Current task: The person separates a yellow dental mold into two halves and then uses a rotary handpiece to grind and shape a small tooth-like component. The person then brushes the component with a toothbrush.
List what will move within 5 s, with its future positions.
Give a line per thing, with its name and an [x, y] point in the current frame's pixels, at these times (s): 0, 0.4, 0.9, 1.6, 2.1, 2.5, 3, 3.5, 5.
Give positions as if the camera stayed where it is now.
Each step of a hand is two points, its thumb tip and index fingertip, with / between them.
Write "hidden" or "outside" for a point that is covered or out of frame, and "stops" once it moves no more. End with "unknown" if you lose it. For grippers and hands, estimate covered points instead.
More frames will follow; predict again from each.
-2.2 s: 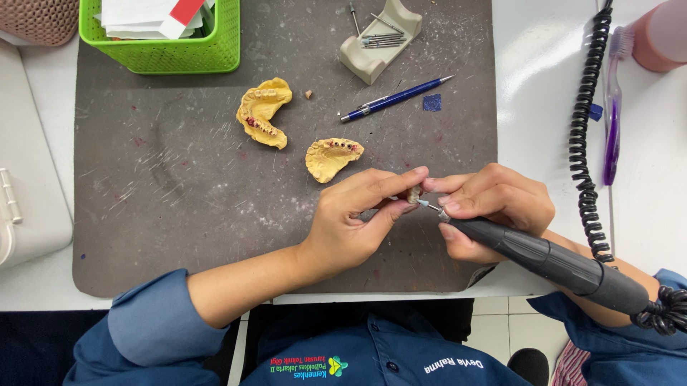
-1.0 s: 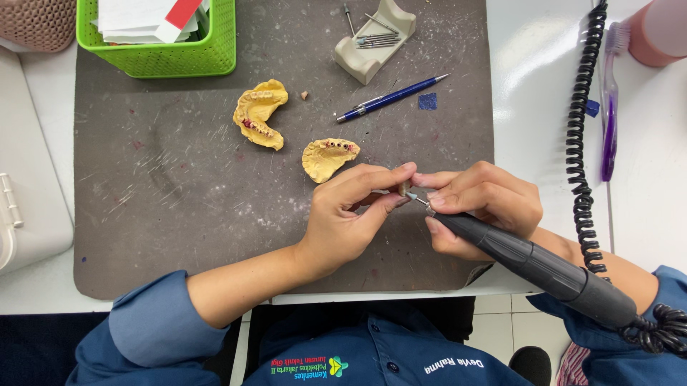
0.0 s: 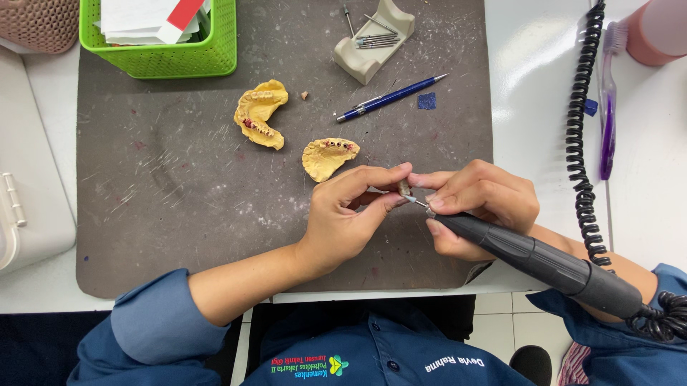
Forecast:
black rotary handpiece: [536, 261] [536, 261] [536, 260] [544, 244] [540, 249] [537, 252] [539, 252] [552, 217] [553, 152]
right hand: [431, 216]/[444, 202] [431, 216]/[442, 202] [431, 216]/[442, 202] [437, 212]/[448, 199] [432, 211]/[443, 197] [431, 212]/[444, 198] [430, 211]/[443, 196] [448, 195]/[453, 183] [467, 142]/[464, 148]

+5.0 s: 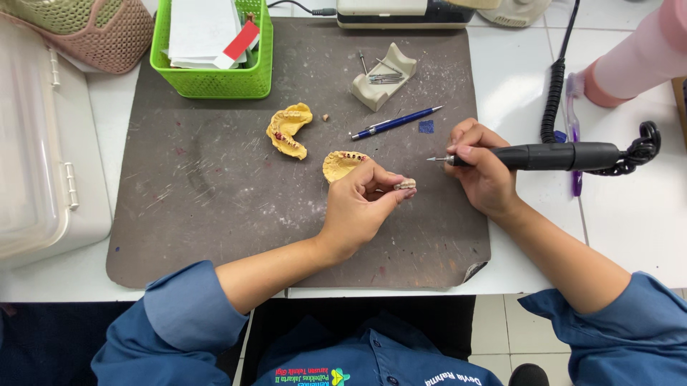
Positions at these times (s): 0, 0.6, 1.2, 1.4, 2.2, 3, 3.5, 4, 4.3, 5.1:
small tooth-like dental component: [406, 184] [403, 171] hidden hidden [418, 203] [408, 187] [402, 178] stops
black rotary handpiece: [534, 157] [494, 113] [396, 64] [379, 69] [386, 64] stops
purple toothbrush: [574, 135] [574, 135] [574, 135] [574, 135] [574, 135] [574, 135] [570, 103] [458, 174] [481, 167] [492, 162]
left hand: [404, 192]/[399, 185] [397, 185]/[400, 169] [416, 285]/[434, 284] [417, 268]/[446, 263] [419, 215]/[425, 198] [410, 199]/[420, 181] [402, 184]/[405, 169] [404, 177]/[399, 169] [405, 181]/[400, 175] [400, 180]/[394, 176]
right hand: [464, 149]/[461, 154] [486, 115]/[464, 141] [358, 62]/[365, 99] [362, 55]/[371, 101] outside [562, 32]/[566, 25] [564, 113]/[567, 103] [437, 175]/[461, 183] [455, 169]/[476, 178] [460, 168]/[475, 182]

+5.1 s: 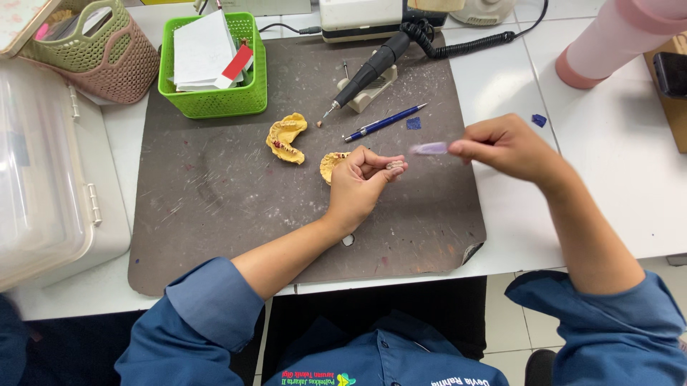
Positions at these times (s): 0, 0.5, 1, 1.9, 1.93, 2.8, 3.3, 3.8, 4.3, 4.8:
small tooth-like dental component: [396, 165] [397, 169] [398, 165] [402, 171] [401, 171] [399, 166] [398, 168] [401, 168] [402, 170] [401, 189]
purple toothbrush: [479, 147] [460, 163] [470, 155] [487, 151] [490, 149] [464, 161] [471, 160] [485, 153] [487, 148] [463, 157]
left hand: [394, 168]/[388, 165] [397, 171]/[392, 164] [398, 170]/[389, 168] [397, 176]/[394, 172] [396, 176]/[393, 171] [394, 174]/[390, 166] [398, 177]/[391, 149] [396, 174]/[398, 164] [399, 176]/[400, 167] [397, 193]/[397, 185]
right hand: [446, 150]/[462, 163] [432, 159]/[455, 172] [440, 156]/[462, 173] [450, 159]/[469, 161] [452, 154]/[472, 157] [441, 161]/[439, 163] [445, 159]/[444, 159] [462, 151]/[461, 150] [455, 146]/[458, 143] [446, 157]/[444, 148]

